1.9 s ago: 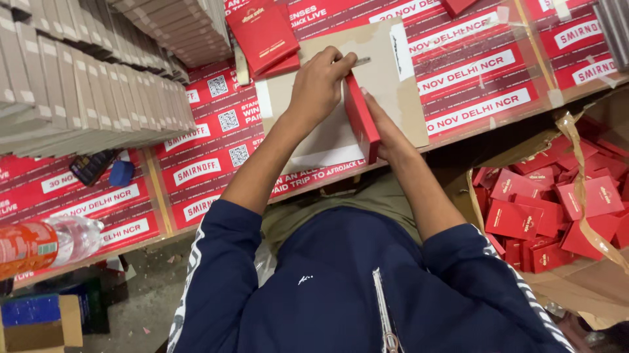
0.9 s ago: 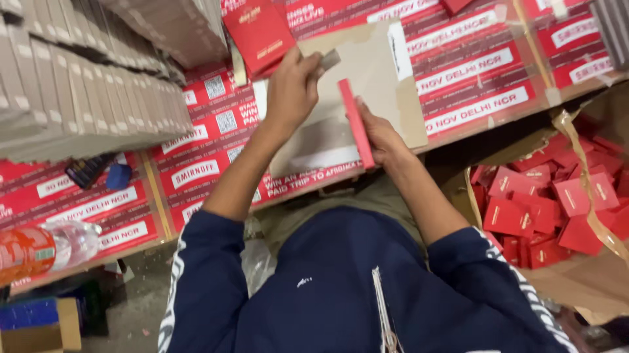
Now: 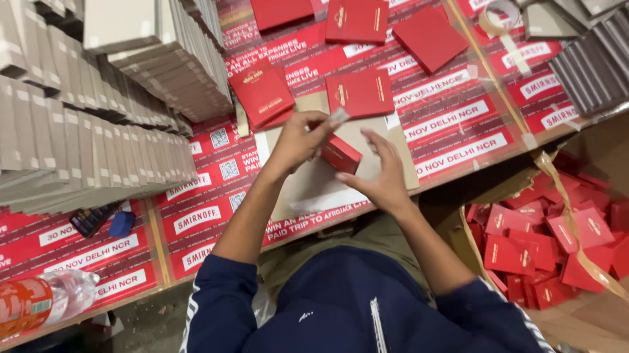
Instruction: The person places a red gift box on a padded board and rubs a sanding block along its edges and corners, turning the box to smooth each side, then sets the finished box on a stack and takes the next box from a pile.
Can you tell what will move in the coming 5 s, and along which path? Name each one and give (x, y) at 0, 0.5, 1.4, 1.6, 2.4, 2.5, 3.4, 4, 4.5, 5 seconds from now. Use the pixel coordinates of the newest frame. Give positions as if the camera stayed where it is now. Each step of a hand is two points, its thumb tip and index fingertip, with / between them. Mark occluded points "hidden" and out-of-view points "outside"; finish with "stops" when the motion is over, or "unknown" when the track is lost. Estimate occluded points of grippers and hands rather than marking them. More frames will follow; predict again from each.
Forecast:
small grey sanding block: (335, 120) (351, 150) (273, 156) (276, 156) (323, 156) (349, 139) (355, 132) (353, 186) (381, 167) (297, 120)
red gift box: (339, 153) (324, 146) (445, 193) (550, 238) hidden hidden (540, 253) stops
red gift box: (360, 94) (360, 94) (360, 94) (360, 94) (364, 148) (365, 150) (379, 156) (374, 140) (365, 136) (374, 129)
left hand: (336, 120)/(336, 126) (345, 162)/(345, 146) (269, 160)/(268, 151) (279, 162)/(269, 155) (313, 166)/(322, 153) (336, 148)/(345, 136) (348, 141)/(354, 128) (349, 199)/(359, 182) (375, 184)/(379, 168) (296, 129)/(295, 116)
right hand: (347, 169)/(362, 140) (339, 156)/(343, 168) (463, 187)/(491, 184) (568, 247)/(608, 264) (376, 181)/(368, 126) (376, 182)/(366, 128) (377, 149)/(397, 145) (391, 134)/(396, 146) (379, 135)/(376, 133) (387, 147)/(389, 142)

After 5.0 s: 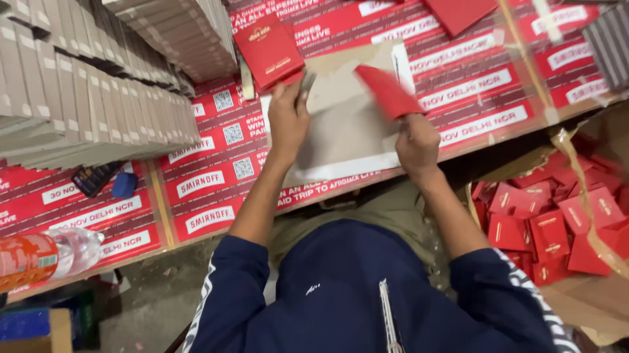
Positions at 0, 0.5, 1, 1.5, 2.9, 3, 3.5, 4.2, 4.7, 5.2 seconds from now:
small grey sanding block: (306, 84) (352, 70) (315, 115) (346, 149) (373, 94) (391, 104) (328, 80) (350, 82) (347, 79) (367, 61)
red gift box: (389, 93) (367, 129) (364, 119) (361, 114) (370, 109) (358, 106) (358, 115) (367, 112) (378, 101) (362, 88)
left hand: (303, 94)/(304, 79) (369, 97)/(386, 92) (311, 126)/(322, 113) (337, 159)/(347, 141) (371, 115)/(371, 84) (384, 119)/(387, 89) (326, 102)/(329, 72) (361, 120)/(359, 75) (335, 97)/(343, 71) (347, 86)/(371, 60)
right hand: (399, 117)/(401, 112) (372, 177)/(371, 152) (355, 180)/(363, 147) (353, 175)/(359, 145) (375, 131)/(381, 123) (373, 133)/(378, 126) (367, 133)/(374, 128) (372, 133)/(376, 122) (393, 115)/(386, 115) (379, 105)/(370, 106)

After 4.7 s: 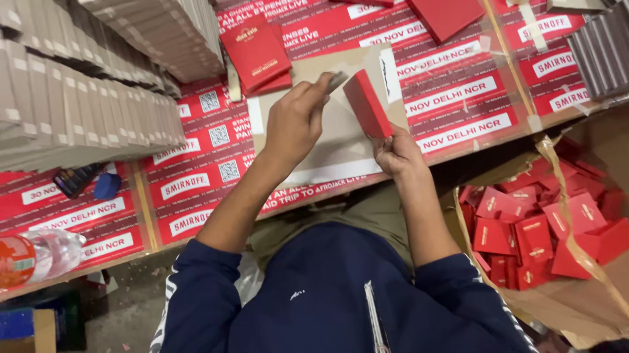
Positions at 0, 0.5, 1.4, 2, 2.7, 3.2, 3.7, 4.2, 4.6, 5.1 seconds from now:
small grey sanding block: (335, 81) (356, 64) (349, 110) (358, 135) (273, 68) (265, 69) (322, 108) (321, 103) (332, 87) (346, 66)
red gift box: (368, 104) (352, 90) (347, 116) (330, 125) (382, 128) hidden hidden hidden hidden hidden
red gift box: (255, 53) (255, 53) (255, 53) (255, 53) (255, 53) (284, 62) (334, 86) (349, 107) (343, 115) (348, 112)
left hand: (323, 100)/(331, 74) (336, 88)/(360, 63) (359, 128)/(357, 97) (342, 145)/(354, 125) (275, 75)/(270, 61) (280, 85)/(262, 76) (333, 126)/(313, 110) (330, 109)/(322, 97) (367, 106)/(366, 99) (343, 63)/(351, 60)
right hand: (383, 118)/(376, 118) (369, 107)/(361, 108) (352, 121)/(343, 122) (347, 151)/(349, 146) (391, 153)/(400, 141) (367, 120)/(372, 108) (340, 99)/(361, 79) (359, 114)/(358, 109) (353, 124)/(350, 117) (358, 119)/(356, 116)

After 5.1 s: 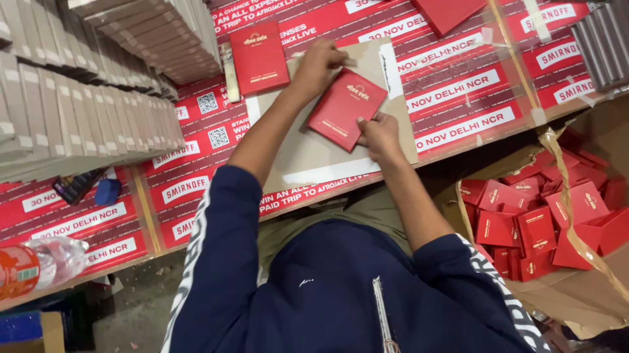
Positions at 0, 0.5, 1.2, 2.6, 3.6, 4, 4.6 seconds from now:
small grey sanding block: (344, 61) (306, 147) (309, 154) (340, 170) (309, 102) (327, 106) (350, 110)
red gift box: (347, 109) (352, 106) (366, 97) (359, 98) (353, 105) (349, 104) (347, 102)
left hand: (341, 58)/(350, 54) (306, 151)/(314, 146) (341, 148)/(354, 134) (332, 169)/(345, 161) (315, 119)/(318, 105) (388, 70)/(383, 70) (385, 119)/(395, 113)
right hand: (358, 114)/(355, 111) (365, 114)/(361, 112) (376, 109)/(373, 106) (430, 100)/(375, 103) (345, 161)/(353, 125) (348, 160)/(350, 134) (347, 157)/(347, 121)

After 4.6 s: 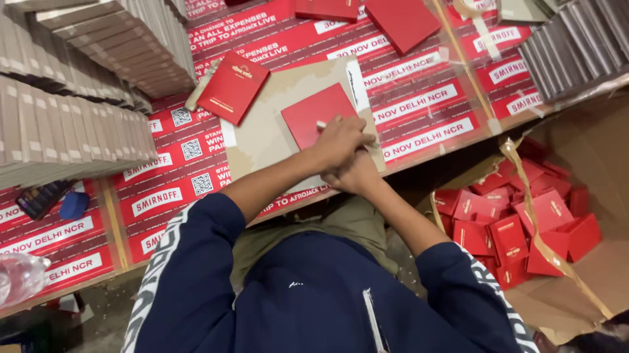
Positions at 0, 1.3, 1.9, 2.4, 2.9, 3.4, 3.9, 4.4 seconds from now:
small grey sanding block: (326, 126) (353, 107) (276, 56) (363, 121) (322, 71) (365, 169) (359, 164) (349, 156)
red gift box: (320, 118) (335, 101) (331, 112) (331, 105) (336, 111) (341, 110) (338, 105) (359, 129)
left hand: (359, 135)/(369, 129) (342, 122)/(356, 99) (280, 66)/(284, 55) (354, 149)/(365, 113) (301, 90)/(318, 68) (344, 164)/(363, 159) (339, 170)/(367, 156) (333, 176)/(355, 148)
right hand: (324, 171)/(323, 136) (343, 140)/(346, 144) (337, 138)/(338, 145) (339, 147)/(344, 140) (352, 136)/(344, 132) (353, 133)/(346, 133) (350, 127)/(341, 127) (361, 128)/(346, 129)

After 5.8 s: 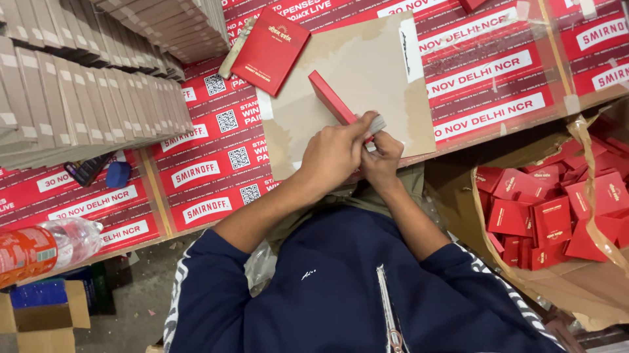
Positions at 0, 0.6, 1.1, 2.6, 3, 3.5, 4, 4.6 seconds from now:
small grey sanding block: (374, 126) (347, 94) (270, 44) (371, 38) (332, 23) (312, 108) (317, 87) (324, 58)
red gift box: (338, 106) (343, 103) (603, 182) hidden hidden hidden hidden hidden
red gift box: (270, 51) (270, 51) (282, 46) (372, 92) (364, 88) (365, 86) (366, 78) (364, 89)
left hand: (360, 137)/(372, 112) (336, 118)/(350, 84) (289, 57)/(245, 20) (371, 47)/(367, 48) (367, 37)/(377, 36) (312, 116)/(324, 111) (351, 126)/(355, 112) (307, 72)/(318, 51)
right hand: (358, 136)/(364, 136) (356, 135)/(363, 120) (486, 151)/(495, 154) (374, 88)/(371, 78) (374, 88)/(370, 78) (377, 90)/(373, 80) (379, 81)/(377, 69) (356, 138)/(360, 112)

